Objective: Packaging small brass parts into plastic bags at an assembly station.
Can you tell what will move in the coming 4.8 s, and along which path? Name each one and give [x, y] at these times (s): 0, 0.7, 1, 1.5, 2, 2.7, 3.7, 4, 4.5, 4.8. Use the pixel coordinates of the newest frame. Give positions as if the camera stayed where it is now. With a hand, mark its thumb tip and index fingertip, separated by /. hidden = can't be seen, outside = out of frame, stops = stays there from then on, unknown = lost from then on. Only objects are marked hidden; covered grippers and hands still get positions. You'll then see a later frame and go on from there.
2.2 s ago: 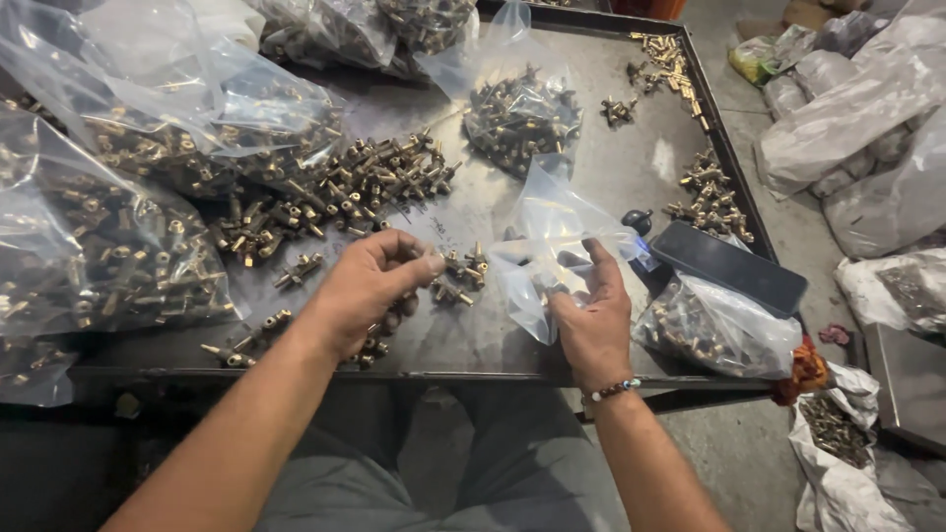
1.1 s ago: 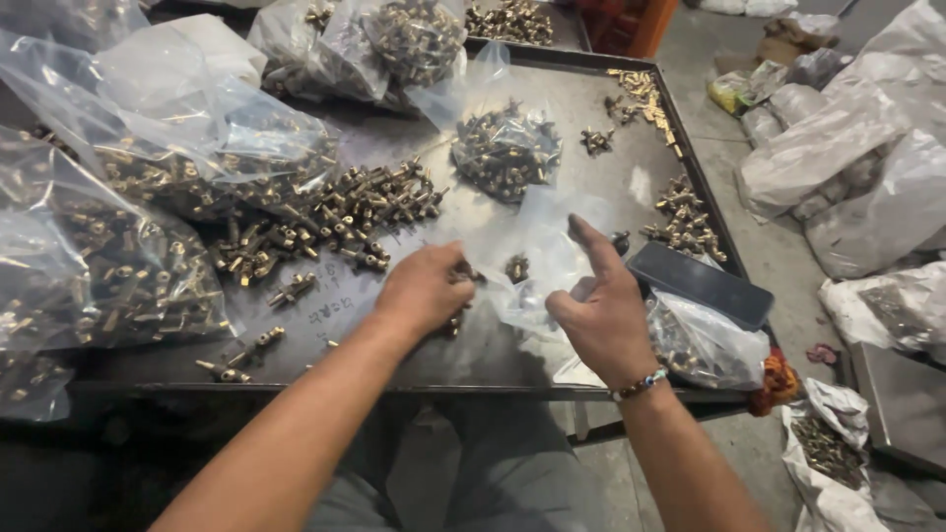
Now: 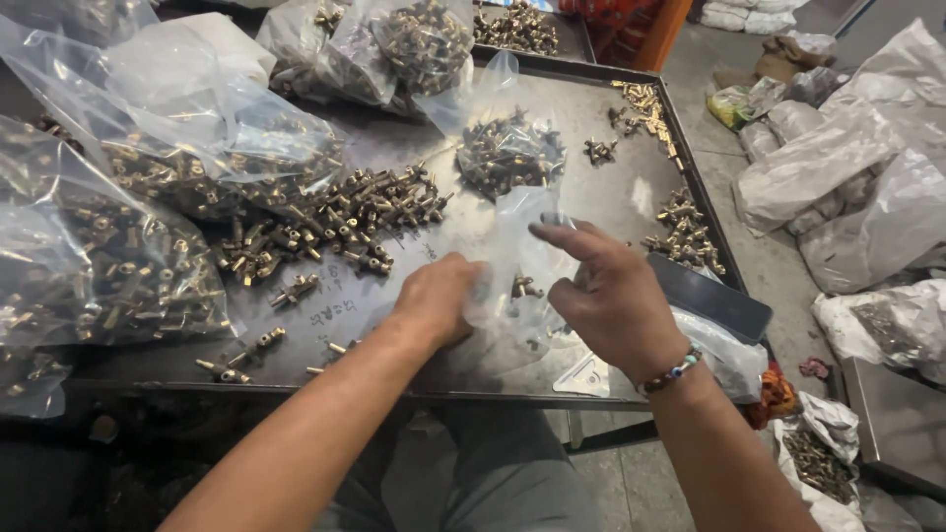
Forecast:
small clear plastic bag being filled with brass parts: [520, 266] [526, 260] [533, 266] [544, 267] [537, 299] [532, 295] [539, 257] [547, 268] [533, 282] [536, 281]
handful of brass parts: [496, 257] [523, 248] hidden hidden hidden hidden hidden hidden hidden hidden
handful of brass parts: hidden hidden hidden [350, 377] [403, 354] [417, 338] [521, 274] hidden hidden hidden
handful of brass parts: hidden hidden hidden hidden hidden hidden hidden hidden [314, 306] [350, 323]
left hand: [473, 311]/[483, 278] [536, 241]/[533, 202] [499, 289]/[513, 243] [406, 278]/[397, 234] [379, 367]/[391, 322] [429, 370]/[446, 299] [565, 246]/[560, 201] [303, 245]/[297, 191] [318, 347]/[337, 282] [330, 355]/[349, 296]
right hand: [561, 283]/[542, 223] [557, 294]/[556, 209] [576, 300]/[550, 242] [589, 245]/[597, 161] [540, 348]/[567, 299] [536, 341]/[569, 281] [550, 288]/[572, 199] [552, 308]/[581, 238] [529, 334]/[569, 278] [534, 334]/[574, 275]

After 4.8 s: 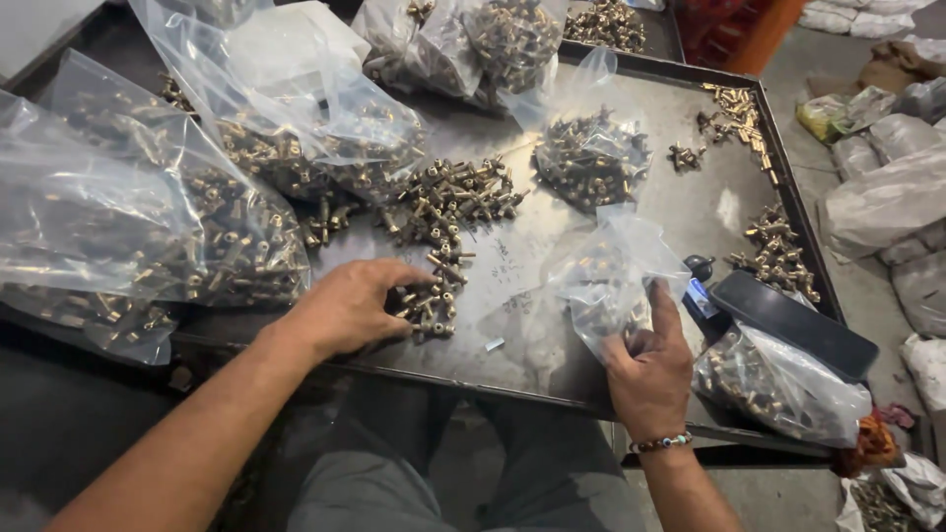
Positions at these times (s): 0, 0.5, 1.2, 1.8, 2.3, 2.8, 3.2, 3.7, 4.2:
small clear plastic bag being filled with brass parts: [616, 281] [613, 279] [618, 281] [619, 279] [617, 278] [616, 269] [622, 260] [608, 260] [623, 287]
handful of brass parts: [429, 303] [459, 309] [470, 328] [472, 325] [495, 320] [528, 344] [515, 302] [607, 263] hidden
left hand: [407, 331]/[429, 276] [442, 303]/[445, 286] [470, 278]/[472, 264] [460, 319]/[464, 283] [488, 353]/[502, 286] [529, 373]/[550, 335] [536, 324]/[531, 295] [649, 206]/[633, 177] [473, 288]/[469, 253]
right hand: [610, 335]/[658, 279] [611, 332]/[658, 280] [610, 329]/[659, 278] [614, 328]/[658, 277] [612, 330]/[658, 277] [637, 321]/[677, 249] [647, 300]/[675, 216] [657, 286]/[700, 193] [634, 346]/[680, 289]

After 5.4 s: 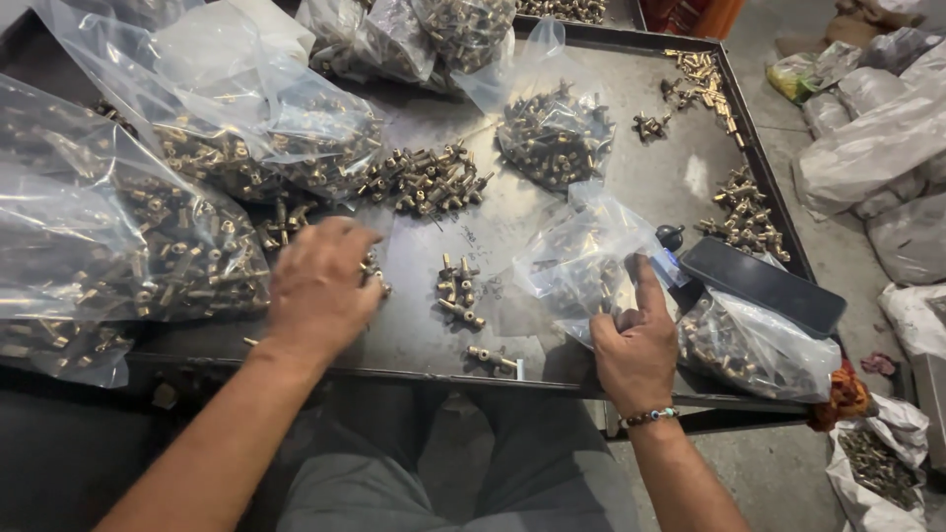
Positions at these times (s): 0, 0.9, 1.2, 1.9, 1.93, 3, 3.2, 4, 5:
small clear plastic bag being filled with brass parts: [588, 259] [591, 261] [591, 263] [598, 256] [599, 257] [626, 210] [612, 211] [574, 250] [582, 256]
handful of brass parts: [458, 293] [458, 293] [461, 289] [479, 283] [481, 283] [615, 177] hidden hidden hidden
left hand: [374, 278]/[373, 236] [414, 306]/[407, 286] [502, 367]/[505, 349] [512, 336]/[511, 257] [512, 332]/[509, 267] [669, 168]/[662, 147] [600, 170]/[620, 147] [325, 233]/[329, 196] [337, 325]/[334, 281]
right hand: [601, 317]/[641, 255] [600, 313]/[640, 253] [602, 312]/[641, 250] [607, 309]/[645, 245] [607, 309]/[645, 244] [626, 242]/[644, 139] [649, 231]/[674, 137] [589, 308]/[632, 243] [595, 303]/[633, 244]

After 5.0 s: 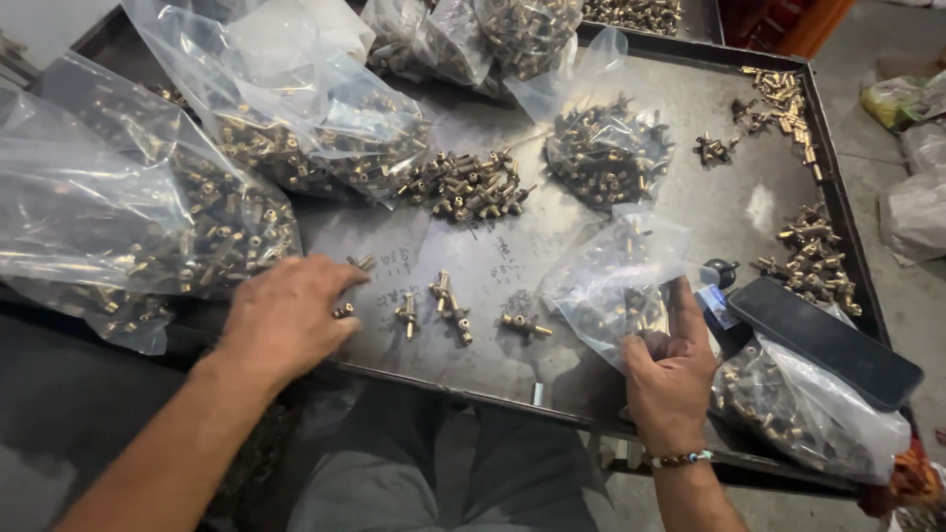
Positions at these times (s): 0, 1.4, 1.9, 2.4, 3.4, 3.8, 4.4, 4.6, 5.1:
small clear plastic bag being filled with brass parts: [618, 281] [624, 271] [615, 256] [614, 263] [641, 268] [710, 254] [650, 256] [648, 257] [628, 277]
handful of brass parts: [443, 307] [522, 302] [502, 216] [606, 268] hidden hidden hidden hidden hidden
left hand: [352, 324]/[354, 278] [533, 332]/[522, 296] [531, 236]/[531, 221] [596, 223]/[623, 199] [591, 272]/[569, 243] [628, 216]/[610, 213] [587, 276]/[597, 278] [548, 220]/[552, 193] [286, 330]/[297, 295]
right hand: [626, 335]/[677, 274] [654, 318]/[705, 240] [653, 290]/[685, 199] [665, 298]/[692, 216] [684, 307]/[713, 237] [764, 278]/[801, 184] [688, 296]/[732, 195] [695, 282]/[734, 191] [615, 362]/[681, 299]

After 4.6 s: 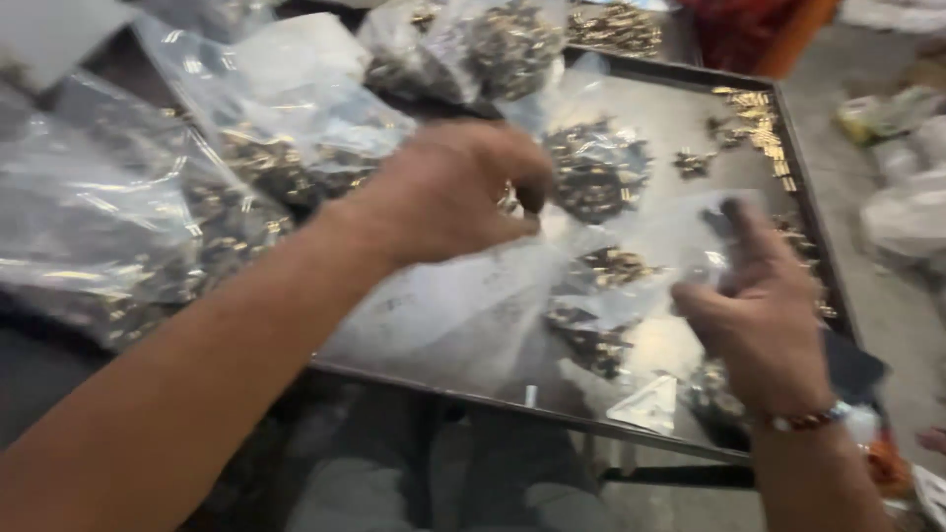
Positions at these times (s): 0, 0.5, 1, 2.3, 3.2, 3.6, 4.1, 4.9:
small clear plastic bag being filled with brass parts: [628, 266] [612, 286] [602, 293] [596, 293] [598, 291] [600, 289] [614, 284] [619, 259]
handful of brass parts: hidden [293, 330] [410, 310] [414, 302] [414, 302] [423, 294] [446, 328] [614, 260]
left hand: [532, 230]/[535, 205] [281, 337]/[292, 303] [405, 283]/[410, 251] [364, 251]/[362, 231] [372, 349]/[373, 323] [443, 335]/[440, 248] [450, 342]/[449, 320] [615, 198]/[649, 178]
right hand: [672, 290]/[707, 204] [600, 369]/[663, 307] [580, 358]/[639, 296] [580, 353]/[638, 292] [581, 346]/[638, 286] [586, 349]/[638, 286] [645, 317]/[702, 234] [662, 301]/[699, 212]

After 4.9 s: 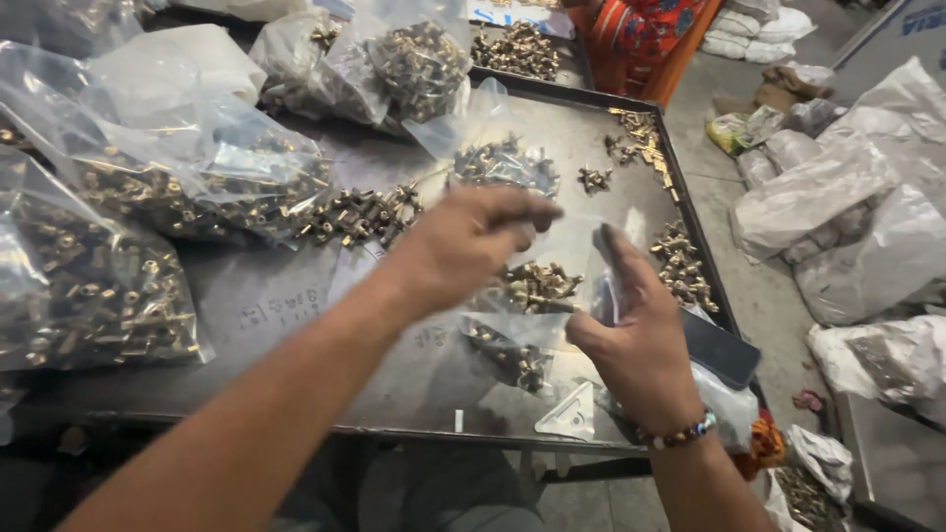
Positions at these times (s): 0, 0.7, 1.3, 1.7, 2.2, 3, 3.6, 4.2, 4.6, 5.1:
small clear plastic bag being filled with brass parts: [540, 281] [514, 308] [505, 307] [507, 308] [526, 311] [527, 298] [509, 319] stops
handful of brass parts: hidden [404, 259] [392, 317] [395, 319] [418, 319] hidden hidden hidden hidden hidden
handful of brass parts: hidden hidden [348, 223] [348, 223] [348, 223] [372, 236] [389, 245] [358, 322] [378, 323] [389, 324]
left hand: [530, 227]/[557, 206] [411, 262]/[434, 248] [334, 354]/[331, 304] [368, 337]/[377, 292] [427, 335]/[431, 313] [427, 127]/[455, 133] [389, 271]/[410, 228] [289, 322]/[298, 272] [336, 324]/[354, 292] [371, 327]/[375, 300]
right hand: [581, 318]/[604, 232] [525, 376]/[566, 309] [519, 373]/[561, 303] [521, 375]/[560, 304] [545, 356]/[586, 277] [550, 342]/[591, 259] [520, 373]/[560, 315] stops

